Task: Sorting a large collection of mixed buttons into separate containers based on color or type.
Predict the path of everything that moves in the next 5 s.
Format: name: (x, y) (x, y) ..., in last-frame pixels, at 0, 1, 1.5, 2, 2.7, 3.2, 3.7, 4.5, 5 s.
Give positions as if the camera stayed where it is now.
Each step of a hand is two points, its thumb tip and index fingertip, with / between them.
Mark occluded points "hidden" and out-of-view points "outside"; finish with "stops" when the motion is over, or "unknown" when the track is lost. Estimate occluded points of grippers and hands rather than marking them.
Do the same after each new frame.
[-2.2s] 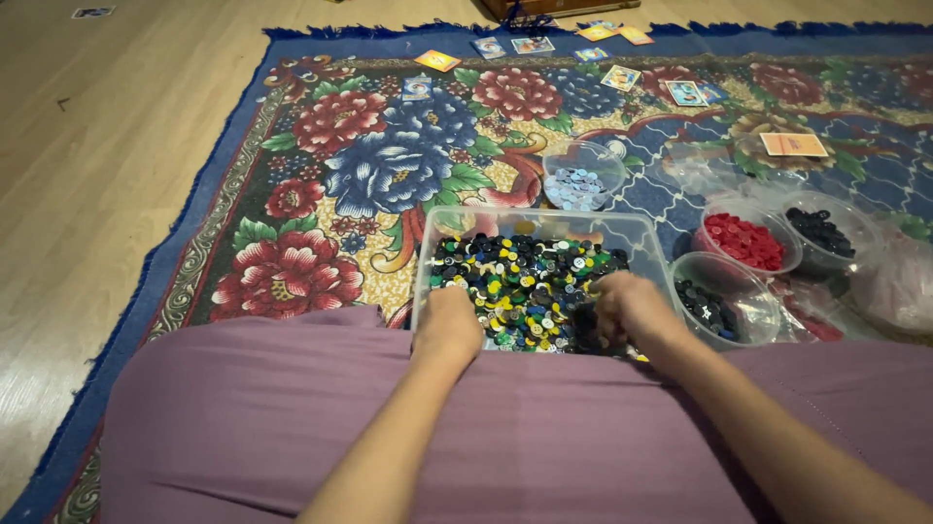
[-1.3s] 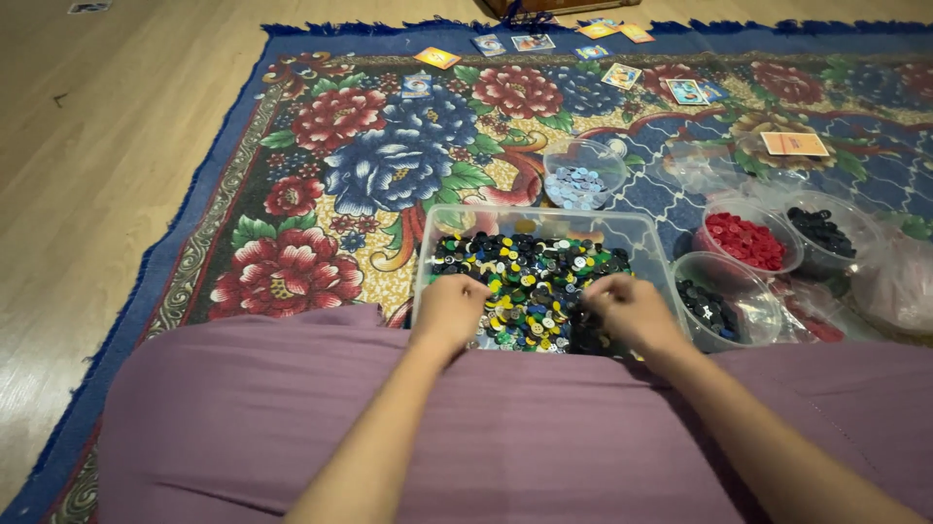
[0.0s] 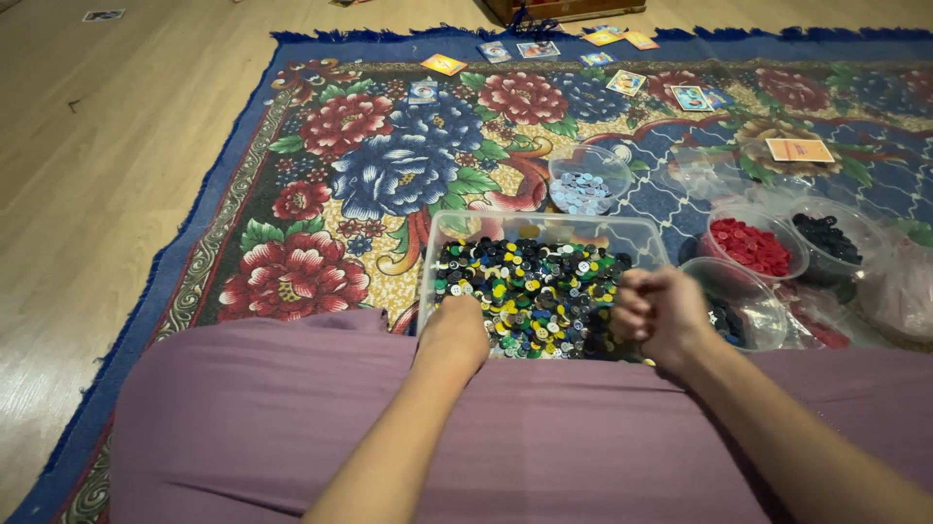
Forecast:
left hand: (466, 333)/(463, 322) (488, 289)/(493, 316) (488, 295)/(491, 317) (487, 299)/(490, 322) (488, 303)/(491, 328) (490, 297)/(491, 323) (491, 303)/(494, 326) (476, 302)/(481, 316) (481, 309)/(488, 321)
right hand: (641, 274)/(640, 278) (623, 280)/(615, 290) (602, 318)/(601, 308) (596, 311)/(598, 314) (615, 284)/(599, 283) (591, 332)/(589, 322) (630, 277)/(623, 284) (583, 324)/(589, 320) (580, 320)/(584, 315)

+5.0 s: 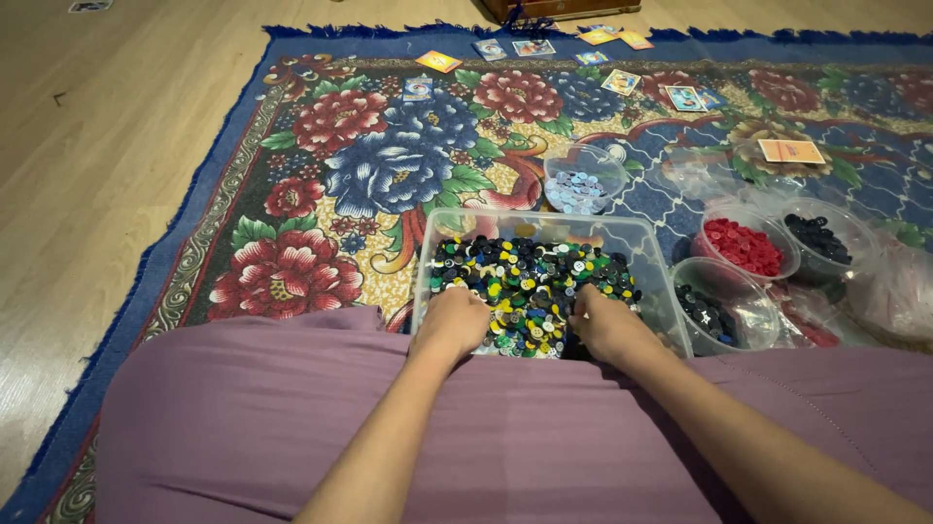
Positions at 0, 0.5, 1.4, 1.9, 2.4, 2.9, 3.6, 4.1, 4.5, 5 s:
left hand: (477, 309)/(484, 321) (476, 311)/(484, 321) (542, 307)/(546, 315) (506, 281)/(522, 309) (472, 264)/(489, 267) (471, 270)/(486, 265) (474, 275)/(488, 272) (477, 281)/(490, 279) stops
right hand: (575, 320)/(580, 315) (595, 272)/(616, 300) (560, 302)/(564, 309) (603, 256)/(602, 293) (616, 290)/(612, 301) (577, 315)/(576, 303) (627, 263)/(632, 273) (584, 284)/(588, 297) (573, 305)/(571, 298) (606, 270)/(597, 270)

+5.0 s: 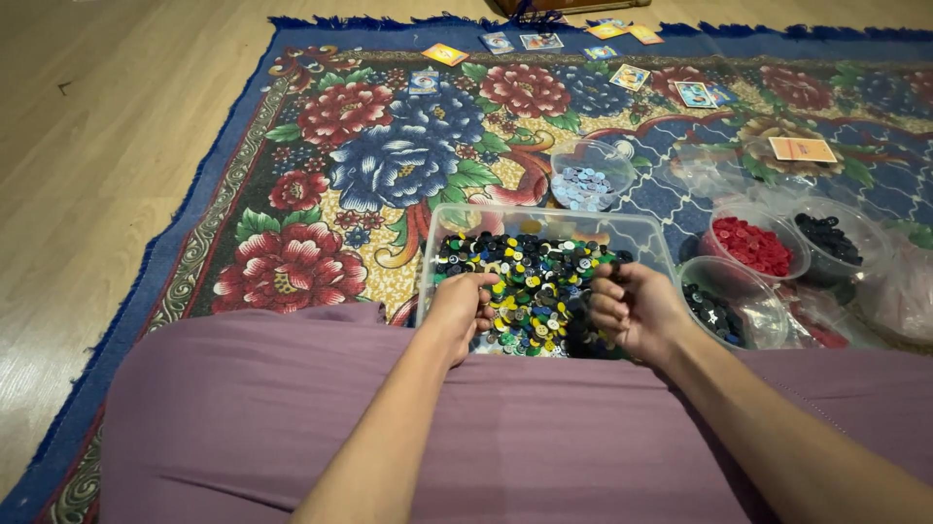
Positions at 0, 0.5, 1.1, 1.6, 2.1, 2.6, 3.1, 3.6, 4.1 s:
left hand: (483, 281)/(495, 279) (468, 275)/(482, 267) (488, 324)/(481, 305) (490, 321)/(479, 308) (532, 259)/(536, 260) (766, 210)/(773, 248) (659, 241)/(664, 242) (504, 360)/(479, 332) (493, 275)/(501, 254)
right hand: (615, 267)/(606, 267) (604, 268)/(594, 282) (571, 304)/(572, 286) (582, 286)/(583, 295) (754, 251)/(737, 268) (802, 237)/(770, 245) (742, 278)/(776, 229) (599, 332)/(618, 336) (614, 289)/(597, 262)

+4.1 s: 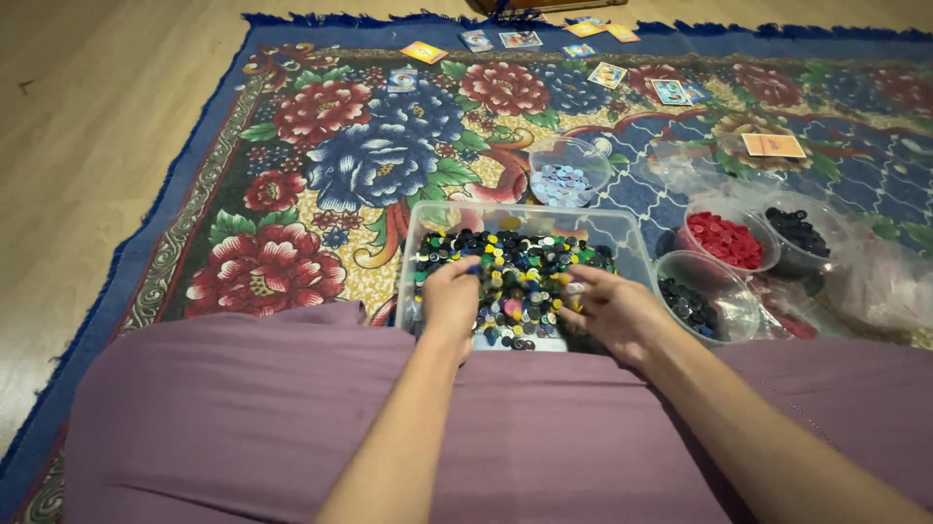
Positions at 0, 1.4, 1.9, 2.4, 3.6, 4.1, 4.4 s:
left hand: (471, 280)/(478, 258) (485, 326)/(487, 315) (496, 307)/(501, 300) (497, 320)/(498, 328) (477, 291)/(491, 292) (484, 305)/(497, 302) (487, 303)/(481, 312)
right hand: (590, 292)/(573, 266) (567, 301)/(555, 292) (527, 345)/(514, 339) (559, 270)/(577, 305) (564, 280)/(568, 300) (542, 339)/(532, 329) (571, 274)/(560, 294)

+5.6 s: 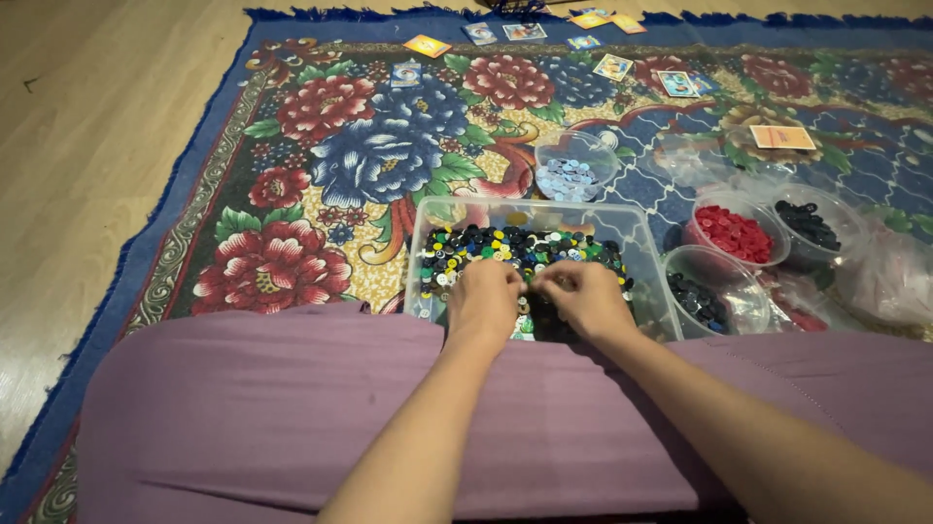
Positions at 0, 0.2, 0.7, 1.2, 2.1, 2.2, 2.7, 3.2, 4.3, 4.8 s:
handful of dark buttons: hidden (599, 300) hidden hidden (595, 294) (601, 286) (590, 291) (574, 275) hidden hidden
left hand: (517, 288)/(523, 291) (512, 268)/(511, 270) (486, 260)/(495, 254) (509, 305)/(520, 297) (492, 285)/(503, 275) (501, 289)/(512, 281) (507, 264)/(512, 261) (449, 239)/(461, 247) (467, 263)/(475, 286) (480, 279)/(487, 302)
right hand: (545, 293)/(539, 280) (594, 265)/(589, 275) (590, 275)/(597, 294) (555, 313)/(552, 302) (571, 260)/(571, 272) (591, 257)/(593, 267) (584, 250)/(571, 265) (558, 234)/(552, 256) (550, 283)/(551, 302) (536, 318)/(530, 316)

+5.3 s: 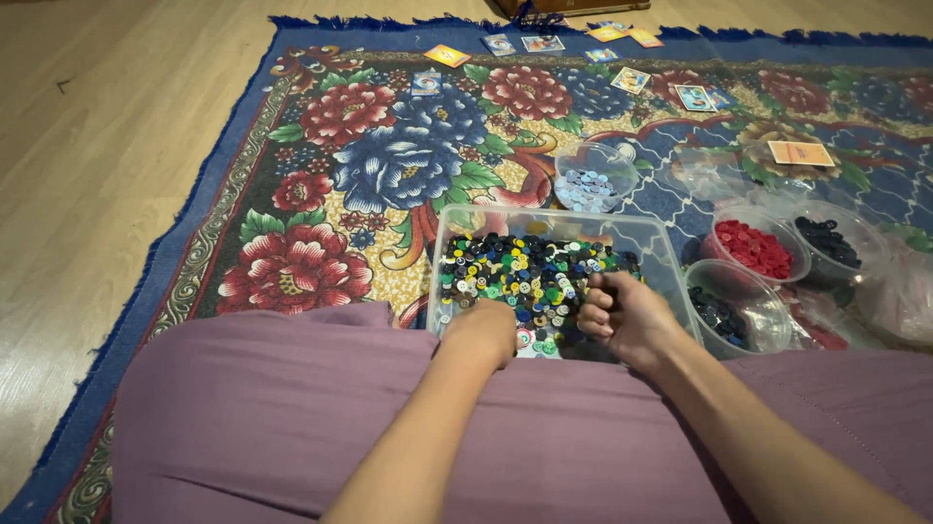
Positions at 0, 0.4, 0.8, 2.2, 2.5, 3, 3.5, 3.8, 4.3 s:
left hand: (497, 353)/(489, 338) (501, 340)/(505, 331) (504, 333)/(511, 330) (497, 335)/(510, 330) (504, 332)/(515, 329) (506, 339)/(507, 326) (489, 337)/(483, 328) (503, 309)/(501, 305) (752, 223)/(778, 259)
right hand: (601, 273)/(596, 279) (594, 271)/(587, 277) (553, 326)/(555, 331) (611, 259)/(604, 280) (609, 266)/(614, 289) (611, 271)/(605, 283) (733, 232)/(715, 254) (744, 267)/(713, 277) (765, 267)/(761, 248)

